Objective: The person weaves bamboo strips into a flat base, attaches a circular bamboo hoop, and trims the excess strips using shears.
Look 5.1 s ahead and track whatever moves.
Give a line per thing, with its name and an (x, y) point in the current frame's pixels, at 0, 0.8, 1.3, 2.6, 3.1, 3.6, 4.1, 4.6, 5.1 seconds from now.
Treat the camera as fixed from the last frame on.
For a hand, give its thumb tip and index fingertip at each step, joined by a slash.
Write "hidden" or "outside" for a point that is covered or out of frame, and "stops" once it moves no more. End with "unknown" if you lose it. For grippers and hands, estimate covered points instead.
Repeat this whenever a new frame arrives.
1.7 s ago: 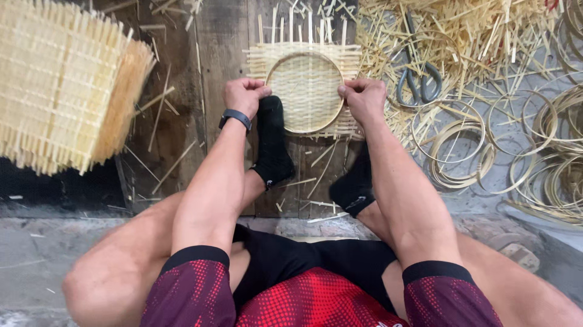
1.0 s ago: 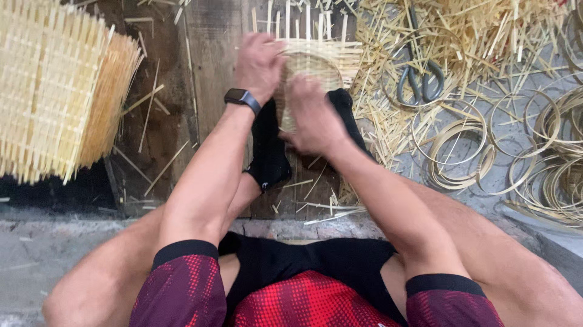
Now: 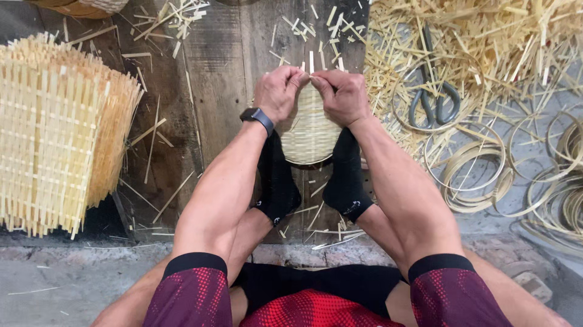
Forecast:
woven bamboo mat: (309, 123) (302, 125) (307, 123) (344, 112) (321, 103) (324, 97) (328, 108) (327, 103) (323, 107)
round wooden mold: hidden hidden hidden (348, 118) (319, 107) (322, 101) (327, 111) (324, 110) (322, 110)
metal shears: (432, 86) (432, 86) (432, 86) (432, 86) (432, 86) (432, 86) (419, 88) (440, 134) (439, 137)
left hand: (305, 74)/(301, 77) (302, 72)/(298, 76) (272, 84)/(260, 81) (318, 153)/(326, 142) (343, 124)/(309, 83) (339, 120)/(323, 77) (343, 134)/(337, 92) (340, 136)/(342, 94) (336, 141)/(340, 96)
right hand: (314, 78)/(314, 75) (324, 67)/(326, 85) (286, 70)/(302, 76) (427, 176)/(440, 170) (415, 135)/(429, 127) (451, 136)/(452, 137) (421, 115)/(433, 101) (405, 161)/(410, 158) (395, 155)/(394, 157)

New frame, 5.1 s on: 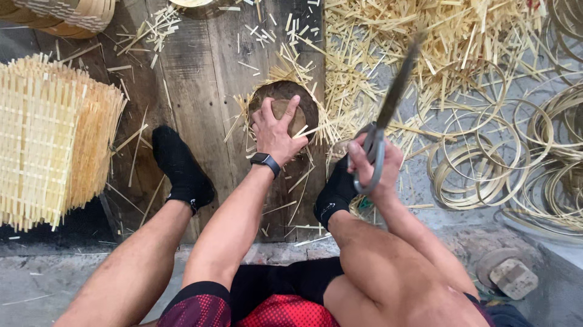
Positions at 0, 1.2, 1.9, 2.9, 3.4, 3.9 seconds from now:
woven bamboo mat: (285, 109) (293, 118) (291, 113) (295, 119) (292, 118) (289, 118)
round wooden mold: (284, 112) (293, 115) (292, 113) (297, 119) stops
metal shears: (381, 125) (344, 107) (354, 110) (341, 105) (343, 107) (338, 107)
left hand: (302, 141)/(299, 97) (309, 143)/(308, 98) (313, 134)/(282, 92) (301, 148)/(311, 104) (305, 147)/(298, 95) (314, 136)/(296, 93)
right hand: (344, 145)/(347, 149) (353, 118)/(371, 107) (361, 119)/(377, 109) (347, 118)/(366, 100) (348, 123)/(368, 104) (346, 121)/(361, 104)

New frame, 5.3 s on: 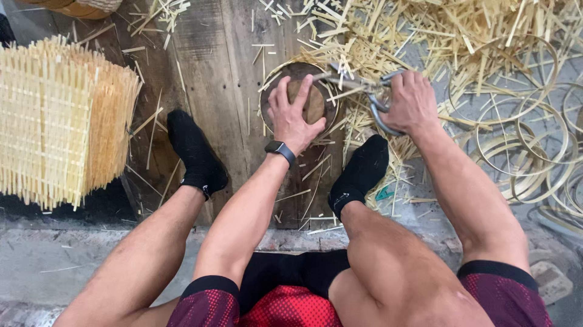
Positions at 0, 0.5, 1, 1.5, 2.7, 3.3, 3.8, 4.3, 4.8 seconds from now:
woven bamboo mat: hidden hidden hidden hidden hidden hidden (306, 102) (314, 90) (245, 86)
bamboo hoop: hidden hidden hidden (309, 109) (310, 116) (307, 111) (309, 101) (318, 94) (245, 86)
round wooden mold: (300, 100) (305, 105) (307, 106) (310, 107) (310, 118) (307, 112) (312, 118) (323, 107) (346, 111)
metal shears: (372, 89) (357, 88) (358, 84) (405, 58) (405, 64) stops
left hand: (322, 123)/(310, 76) (317, 136)/(327, 93) (315, 140)/(333, 102) (327, 105)/(303, 69) (281, 113)/(277, 108) (297, 141)/(297, 136) (293, 124)/(287, 99) (294, 97)/(297, 83) (192, 64)/(211, 87)
right hand: (374, 103)/(397, 88) (365, 106)/(384, 85) (370, 96)/(387, 81) (394, 95)/(422, 69) (343, 126)/(347, 126) (332, 133)/(331, 133) (310, 129)/(342, 88) (311, 121)/(345, 92) (357, 119)/(356, 106)

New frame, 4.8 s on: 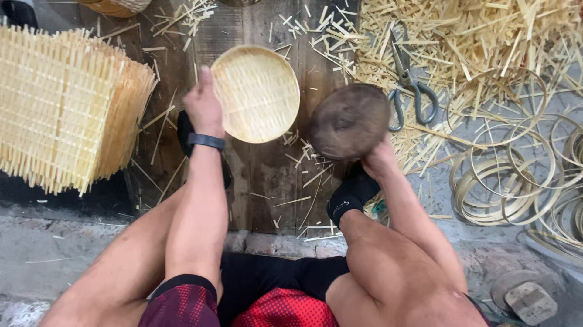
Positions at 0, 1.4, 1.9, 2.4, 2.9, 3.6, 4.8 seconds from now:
woven bamboo mat: (254, 94) (330, 90) hidden hidden hidden hidden hidden
bamboo hoop: (254, 94) (330, 90) hidden hidden hidden hidden hidden
round wooden mold: (350, 123) hidden (317, 114) (317, 114) (317, 114) (317, 114) hidden
woven bamboo mat: hidden hidden outside outside outside outside (309, 111)
left hand: (207, 68)/(221, 92) (294, 131)/(307, 113) unknown
right hand: (358, 132)/(357, 119) (365, 135)/(362, 134) (365, 129)/(359, 133) (362, 130)/(359, 138) (362, 130)/(359, 137) (360, 128)/(356, 131) (349, 127)/(353, 121)

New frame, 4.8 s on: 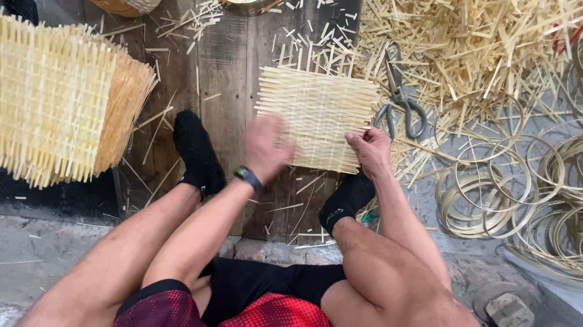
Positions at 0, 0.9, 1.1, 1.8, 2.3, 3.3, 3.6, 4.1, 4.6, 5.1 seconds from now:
woven bamboo mat: (317, 116) (321, 114) (320, 112) (321, 116) (315, 125) (319, 131) (319, 131) (317, 124) (318, 119) (309, 112)
left hand: (288, 142)/(277, 126) (349, 106)/(362, 103) (336, 119)/(365, 105) (338, 111)/(361, 102) (301, 147)/(321, 134) (308, 131)/(297, 87) (308, 131)/(299, 86) (279, 116)/(258, 95) (285, 127)/(278, 118) (275, 121)/(271, 113)
right hand: (348, 135)/(351, 130) (344, 157)/(359, 145) (343, 157)/(358, 145) (344, 157)/(353, 151) (339, 158)/(351, 154) (326, 113)/(334, 78) (326, 115)/(332, 76) (347, 145)/(370, 128) (350, 129)/(357, 117) (342, 123)/(351, 116)

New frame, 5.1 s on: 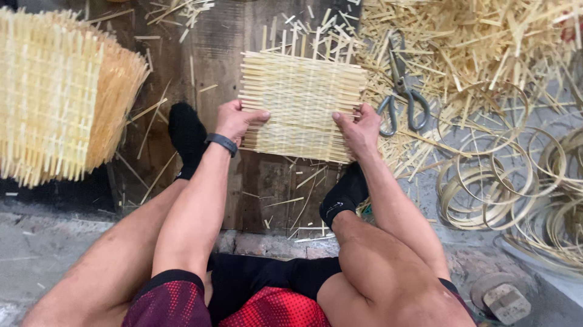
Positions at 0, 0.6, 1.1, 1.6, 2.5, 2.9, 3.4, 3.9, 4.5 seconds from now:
woven bamboo mat: (302, 104) (302, 103) (289, 107) (298, 104) stops
bamboo hoop: hidden hidden (427, 124) (467, 113) (333, 211) (313, 171) (303, 132) (301, 119) (299, 108)
left hand: (267, 115)/(263, 106) (295, 147)/(291, 150) (289, 152)/(287, 151) (351, 144)/(345, 131) (287, 115)/(303, 142) (276, 82)/(304, 119) (261, 72)/(262, 92) (247, 74)/(251, 93) (259, 103)/(257, 99)
right hand: (336, 115)/(345, 108) (335, 111)/(343, 104) (386, 111)/(403, 106) (459, 156)/(461, 152) (302, 160)/(308, 151) (298, 123)/(316, 113) (356, 83)/(360, 110) (366, 81)/(351, 103) (337, 108)/(343, 103)

